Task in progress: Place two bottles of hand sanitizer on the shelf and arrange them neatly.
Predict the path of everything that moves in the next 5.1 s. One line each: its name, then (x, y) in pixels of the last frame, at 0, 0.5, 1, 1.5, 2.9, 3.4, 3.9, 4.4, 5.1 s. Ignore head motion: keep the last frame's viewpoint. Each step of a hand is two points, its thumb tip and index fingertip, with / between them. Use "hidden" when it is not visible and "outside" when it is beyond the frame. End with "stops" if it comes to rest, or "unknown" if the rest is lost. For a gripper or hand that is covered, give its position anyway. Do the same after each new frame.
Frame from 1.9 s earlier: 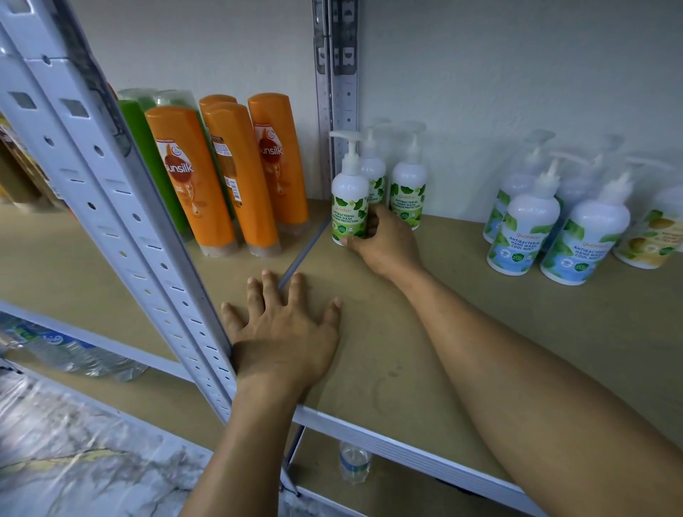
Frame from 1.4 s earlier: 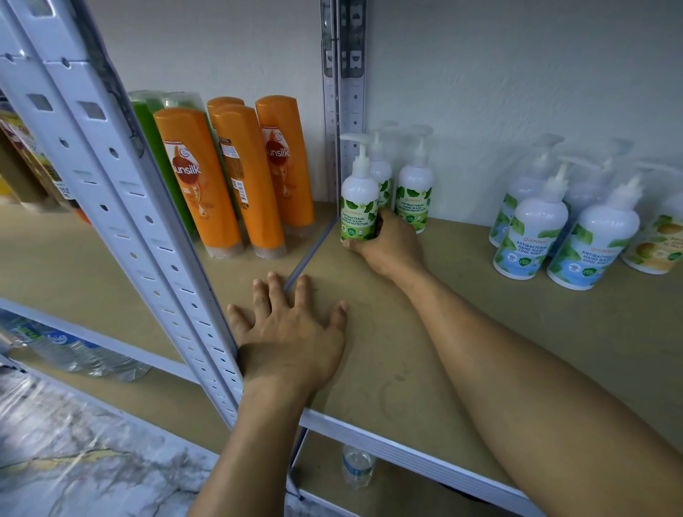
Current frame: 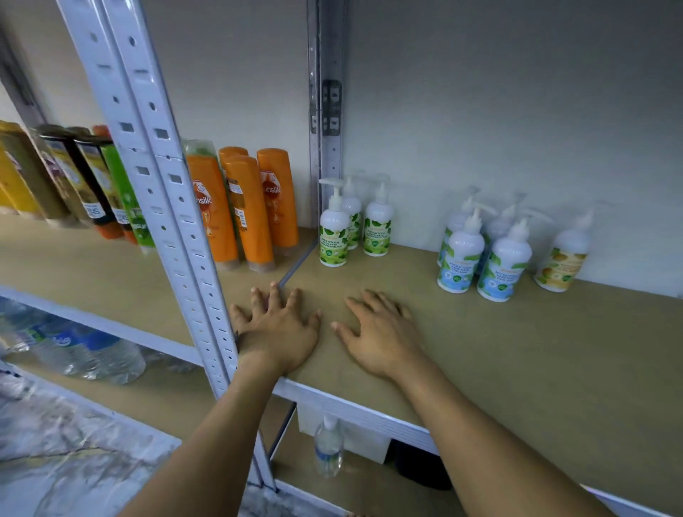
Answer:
white pump bottle with orange label: hidden hidden outside outside outside outside outside outside (622, 372)
white pump bottle with orange label: hidden hidden outside outside outside outside (505, 460) (540, 360) (508, 345)
left hand: (318, 309)/(298, 291) (264, 478)/(271, 424) outside outside outside outside (511, 323)/(517, 311) (538, 280)/(558, 281) (518, 395)/(493, 354)
right hand: (336, 321)/(349, 294) (301, 507)/(317, 413) outside outside outside outside outside (665, 297)/(657, 294) (612, 425)/(628, 372)

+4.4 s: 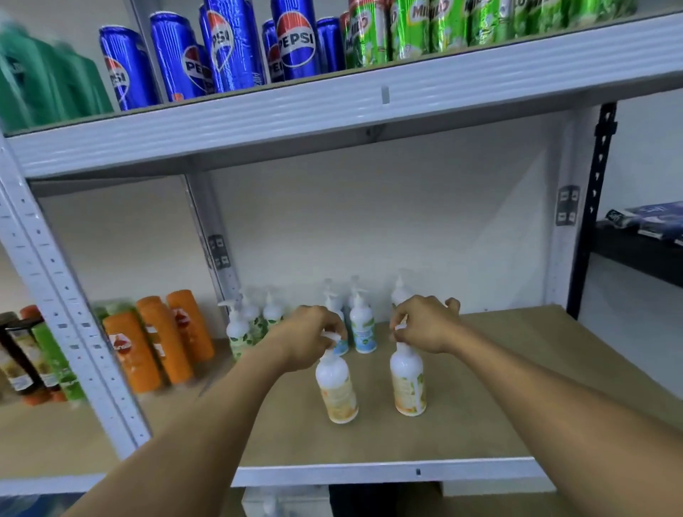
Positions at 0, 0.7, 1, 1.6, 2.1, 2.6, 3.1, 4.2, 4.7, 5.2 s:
white pump bottle with orange label: (408, 378) (409, 376) (409, 376) (431, 356) (434, 318) (426, 304) stops
white pump bottle with orange label: (336, 386) (344, 383) (345, 383) (367, 366) stops
left hand: (328, 340)/(341, 336) (360, 415)/(343, 392) (357, 419)/(342, 397) (381, 396)/(363, 373) (372, 391)/(354, 369) stops
right hand: (394, 328)/(394, 327) (412, 413)/(425, 375) (409, 410)/(411, 372) (431, 387)/(438, 361) (429, 340)/(441, 327) (420, 325)/(434, 310) (426, 324)/(433, 304) (425, 323)/(435, 308) (424, 321)/(434, 306) (426, 322)/(439, 310)

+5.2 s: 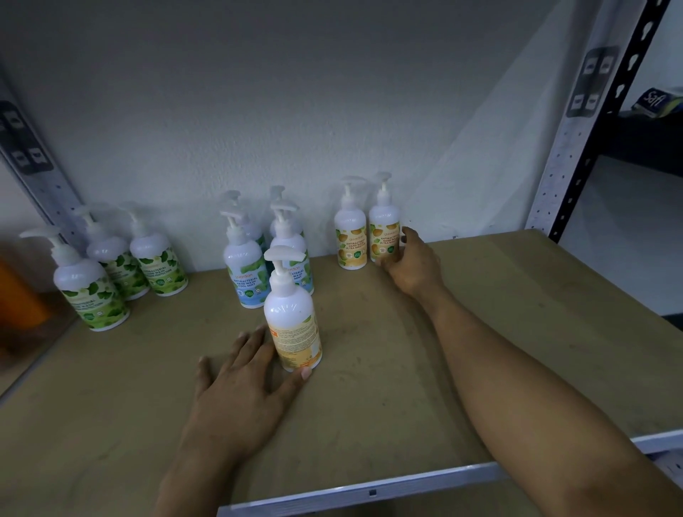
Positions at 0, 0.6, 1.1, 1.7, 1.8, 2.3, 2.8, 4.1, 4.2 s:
white pump bottle with orange label: (292, 324) (289, 325) (381, 276) (403, 252) (404, 250) (399, 253) stops
left hand: (303, 365)/(281, 326) (276, 375)/(260, 339) (270, 371)/(256, 337) (274, 369)/(259, 335) stops
right hand: (382, 255)/(399, 238) (298, 364)/(297, 311) (376, 308)/(388, 277) (391, 280)/(413, 254) (393, 280)/(412, 252) (381, 282)/(405, 258) (399, 287)/(408, 258) (388, 283)/(402, 255) (387, 283)/(401, 254)

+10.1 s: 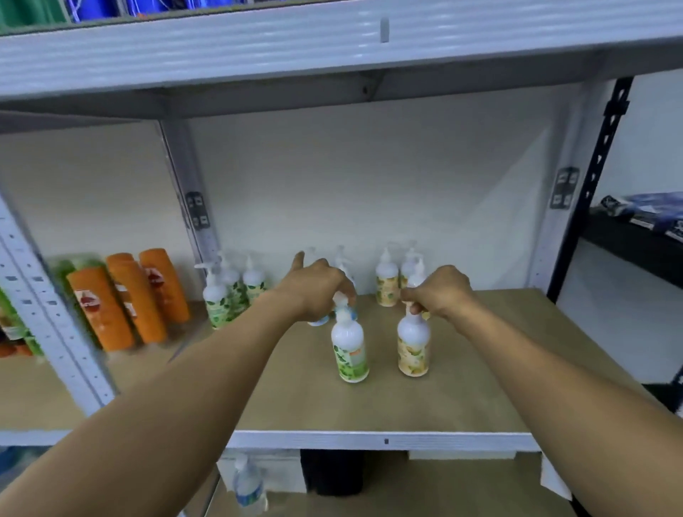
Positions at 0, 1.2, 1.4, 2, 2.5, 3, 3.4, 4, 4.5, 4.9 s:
white pump bottle with orange label: (413, 343) (414, 341) (413, 340) (400, 335) (401, 333) (389, 301) (388, 298) stops
white pump bottle with green label: (349, 348) (354, 342) (351, 340) (316, 325) (318, 333) stops
left hand: (323, 301)/(353, 300) (367, 364)/(346, 338) (362, 358)/(343, 338) (359, 351)/(343, 340) (407, 359)/(397, 329) (399, 321)/(385, 304) (392, 320)/(382, 302) (403, 314)/(385, 305) stops
right hand: (400, 294)/(411, 304) (413, 369)/(423, 340) (413, 369)/(421, 338) (400, 362)/(410, 329) (420, 364)/(432, 344) stops

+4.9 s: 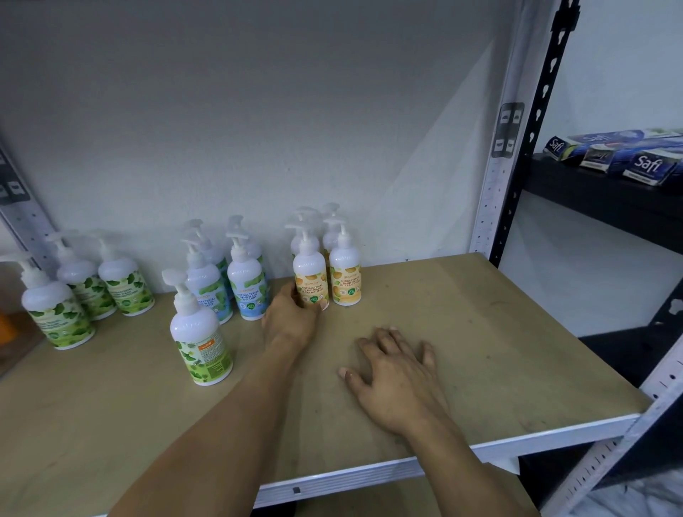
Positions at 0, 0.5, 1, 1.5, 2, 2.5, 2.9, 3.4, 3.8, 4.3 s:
white pump bottle with green label: (200, 342) (200, 342) (200, 342) (200, 342) (200, 342) (151, 350) (108, 334) (103, 311) (99, 305) (100, 303)
left hand: (323, 300)/(304, 285) (325, 299)/(303, 287) (318, 337)/(292, 311) (191, 445)/(197, 415) (148, 404)/(137, 367) (160, 374)/(143, 337) (124, 351)/(98, 324) (118, 334)/(96, 309) (118, 327)/(95, 317) (122, 325)/(95, 319)
right hand: (344, 364)/(358, 336) (344, 364)/(358, 336) (337, 363)/(348, 336) (274, 390)/(287, 352) (203, 383)/(223, 340) (172, 388)/(190, 348) (176, 389)/(198, 357) (171, 388)/(197, 357) stops

